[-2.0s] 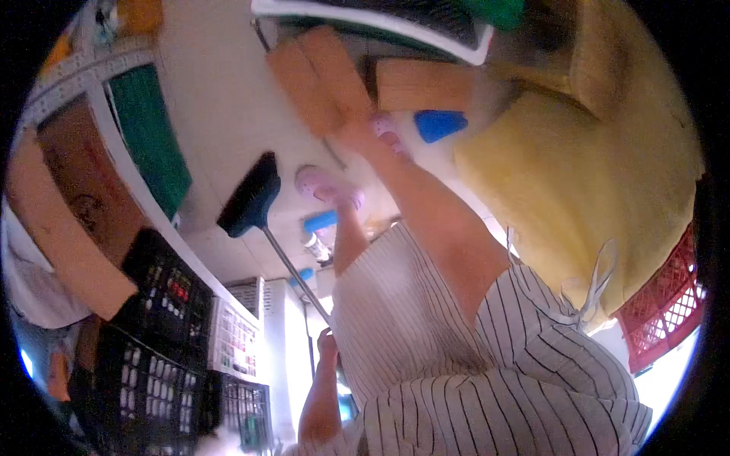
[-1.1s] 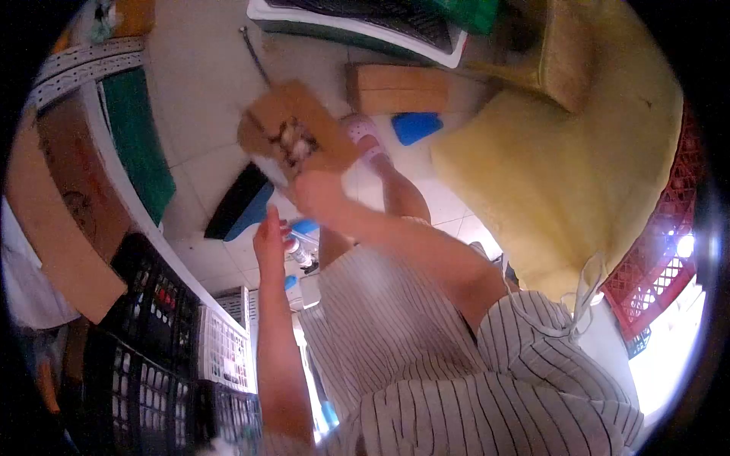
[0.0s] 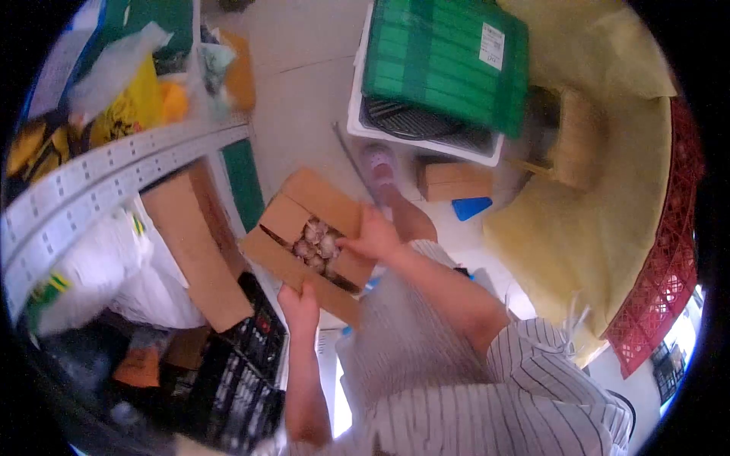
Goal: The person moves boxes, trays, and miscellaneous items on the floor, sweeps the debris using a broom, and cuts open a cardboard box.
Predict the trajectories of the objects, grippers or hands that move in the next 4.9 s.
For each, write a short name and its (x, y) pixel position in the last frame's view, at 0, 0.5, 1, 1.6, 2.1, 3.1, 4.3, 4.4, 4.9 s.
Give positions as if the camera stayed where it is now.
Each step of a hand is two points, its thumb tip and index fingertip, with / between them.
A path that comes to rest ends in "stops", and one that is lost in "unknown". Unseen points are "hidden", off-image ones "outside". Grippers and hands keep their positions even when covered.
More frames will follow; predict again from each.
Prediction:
cardboard box of garlic: (315, 244) (291, 80) outside outside outside outside (222, 11) (214, 15) (209, 28)
small white bottle: hidden hidden hidden (227, 8) (224, 32) (220, 39) hidden hidden (295, 18)
left hand: (307, 278)/(304, 273) (262, 107)/(253, 118) outside (259, 1)/(256, 5) (224, 33)/(217, 34) (227, 40)/(217, 41) (299, 12)/(298, 13) (299, 16)/(297, 17) (299, 25)/(292, 23)
right hand: (344, 239)/(368, 196) (323, 115)/(362, 96) (318, 10)/(350, 9) (331, 9)/(352, 10) (331, 6)/(345, 4) (329, 4)/(342, 3) (235, 0)/outside (225, 10)/(239, 6) (218, 45)/(225, 37)

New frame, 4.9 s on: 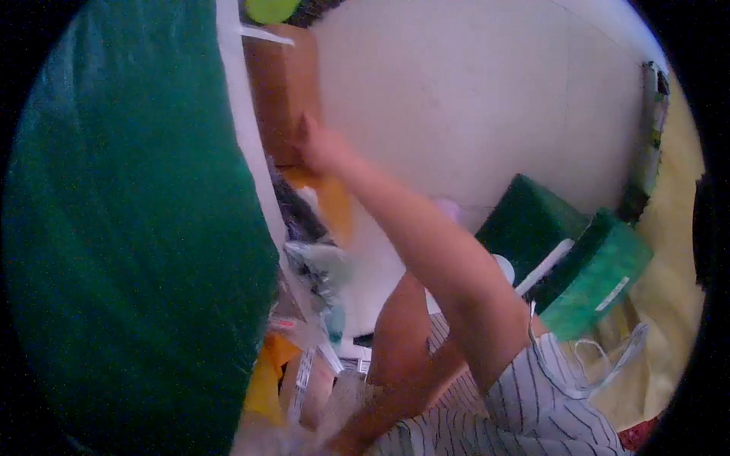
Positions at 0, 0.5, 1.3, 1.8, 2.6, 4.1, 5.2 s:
small white bottle: (502, 270) (475, 258) (291, 132) (276, 160) (276, 160) (276, 160) hidden
green taped foam lid with label: (595, 276) (595, 276) (595, 276) (595, 276) (595, 276) (595, 276) (584, 288)
left hand: (502, 296)/(490, 265) (487, 272)/(457, 246) (502, 285)/(473, 255) (493, 285)/(473, 261) (492, 309)/(489, 297) (423, 400)/(419, 398) (454, 407)/(453, 403)
right hand: (305, 140)/(316, 115) (475, 276)/(473, 225) (295, 129)/(318, 107) (341, 198)/(346, 167) (496, 354)/(497, 350) (507, 391)/(507, 386) (592, 333)/(588, 322)

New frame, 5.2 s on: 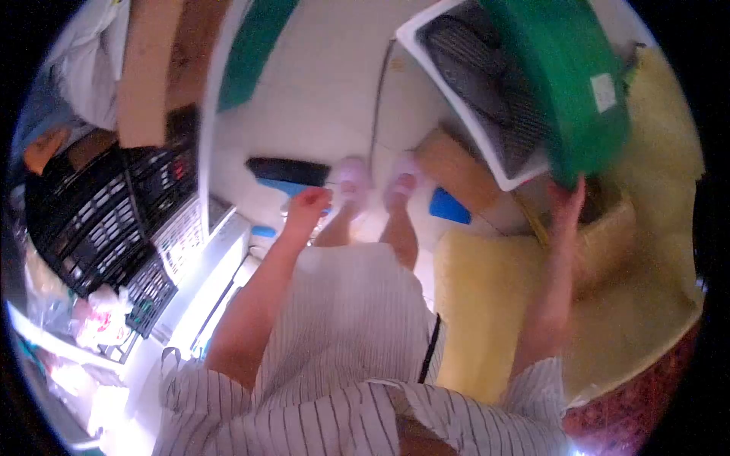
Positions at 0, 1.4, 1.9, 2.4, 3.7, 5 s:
green taped foam lid with label: (565, 85) (256, 219) (250, 249) (234, 285) (233, 290) (226, 299)
white foam box wrapped in green tape: (479, 93) (552, 144) (490, 154) (324, 153) (279, 158) (279, 158)
slotted metal tray with black cord: (485, 89) (485, 89) (485, 89) (485, 89) (298, 167) (306, 163)
left hand: (328, 193)/(329, 193) (225, 270)/(236, 261) (235, 262)/(246, 260) (240, 301)/(249, 294) (248, 314)/(258, 307) (248, 320)/(256, 312)
right hand: (579, 175)/(568, 168) (530, 156)/(534, 163) (515, 179)/(528, 179) (382, 166)/(400, 154) (312, 211)/(301, 183) (309, 192)/(306, 186)

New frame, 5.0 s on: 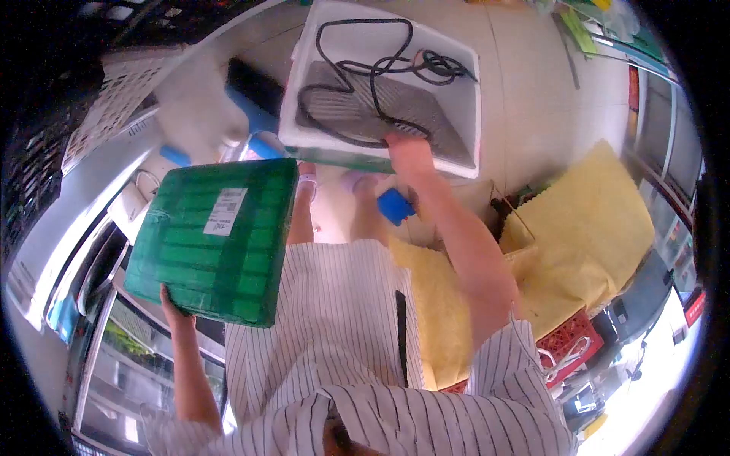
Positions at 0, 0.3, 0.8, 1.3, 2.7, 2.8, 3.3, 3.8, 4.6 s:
green taped foam lid with label: (214, 242) (194, 242) (202, 233) (340, 125) (385, 105) (408, 99) (522, 105) (513, 105) (516, 100)
white foam box wrapped in green tape: (382, 91) (382, 91) (382, 91) (382, 91) (409, 121) (417, 110) (512, 116) (490, 111) (465, 77)
slotted metal tray with black cord: (379, 116) (397, 155) (434, 289) (619, 251) (562, 229) (561, 229) (592, 260) (609, 274) (535, 248)
left hand: (164, 284)/(174, 274) (151, 294)/(160, 281) (155, 302)/(168, 285) (304, 200)/(320, 189) (301, 122)/(297, 123) (334, 115)/(332, 116) (482, 108)/(458, 100) (489, 126)/(468, 100) (473, 178)/(481, 190)
right hand: (397, 149)/(392, 141) (426, 194)/(423, 180) (529, 379)/(537, 370) (609, 357)/(622, 343) (584, 293)/(590, 286) (582, 294)/(588, 287) (612, 305)/(612, 301) (628, 323)/(627, 322) (595, 318)/(599, 307)

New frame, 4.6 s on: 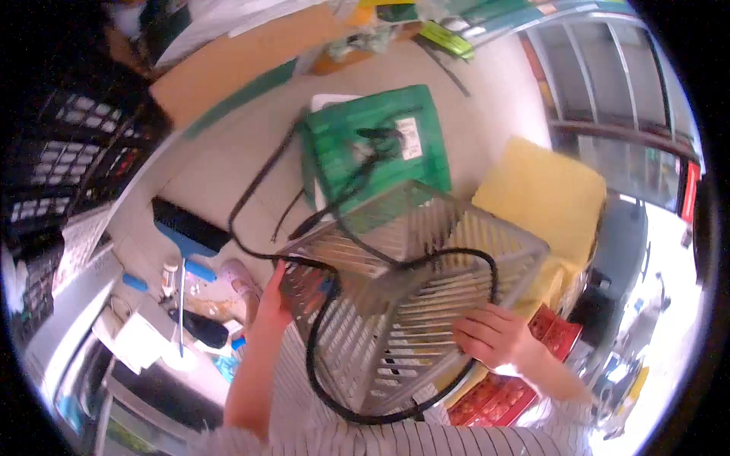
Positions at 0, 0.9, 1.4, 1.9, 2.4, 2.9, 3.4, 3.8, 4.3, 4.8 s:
slotted metal tray with black cord: (405, 291) (403, 299) (359, 313) (239, 309) (170, 282) (175, 255) (155, 232) (143, 206) (108, 227) (108, 227)
right hand: (475, 342)/(469, 330) (435, 340)/(433, 330) (422, 361)/(421, 356) (288, 329)/(280, 325) (200, 261)/(189, 256) (209, 242)/(208, 234) (191, 207)/(192, 207) (165, 179)/(164, 178) (109, 214)/(110, 214) (167, 233)/(167, 231)

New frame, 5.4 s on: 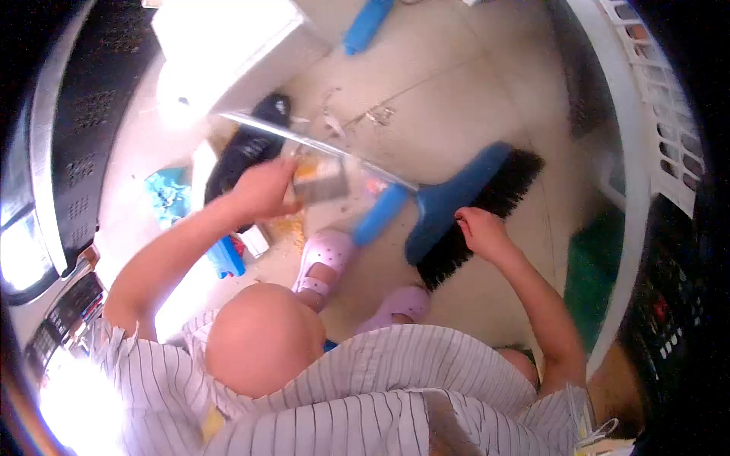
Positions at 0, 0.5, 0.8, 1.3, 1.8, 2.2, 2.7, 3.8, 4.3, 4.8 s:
blue broom with black bristles and metal handle: (415, 189) (377, 168) (411, 158) (421, 163) (438, 168) (453, 170) (469, 181) stops
white spray bottle with black nozzle: (317, 179) (282, 265) stops
black plastic bag: (245, 148) (252, 166) (188, 194) (204, 279) (208, 276) (219, 278) (188, 274) (430, 208) (267, 195) (342, 85)
blue plastic tray piece: (226, 258) (226, 258) (226, 258) (212, 247) (222, 251) (245, 263) (215, 251) (580, 226) (593, 202) (600, 223)
left hand: (299, 206)/(296, 169) (227, 189)/(214, 184) (157, 214)/(160, 212) (204, 241)/(188, 244) (215, 237)/(204, 236) (242, 252)/(239, 250) (215, 254)/(202, 255) (483, 180)/(459, 180) (309, 157)/(295, 165) (366, 44)/(355, 47)
right hand: (463, 219)/(461, 213) (367, 174)/(371, 165) (410, 167)/(413, 153) (424, 171)/(422, 154) (436, 177)/(436, 162) (450, 176)/(449, 161) (480, 192)/(480, 182) (576, 260)/(569, 251) (581, 219)/(590, 214) (554, 228)/(568, 220)

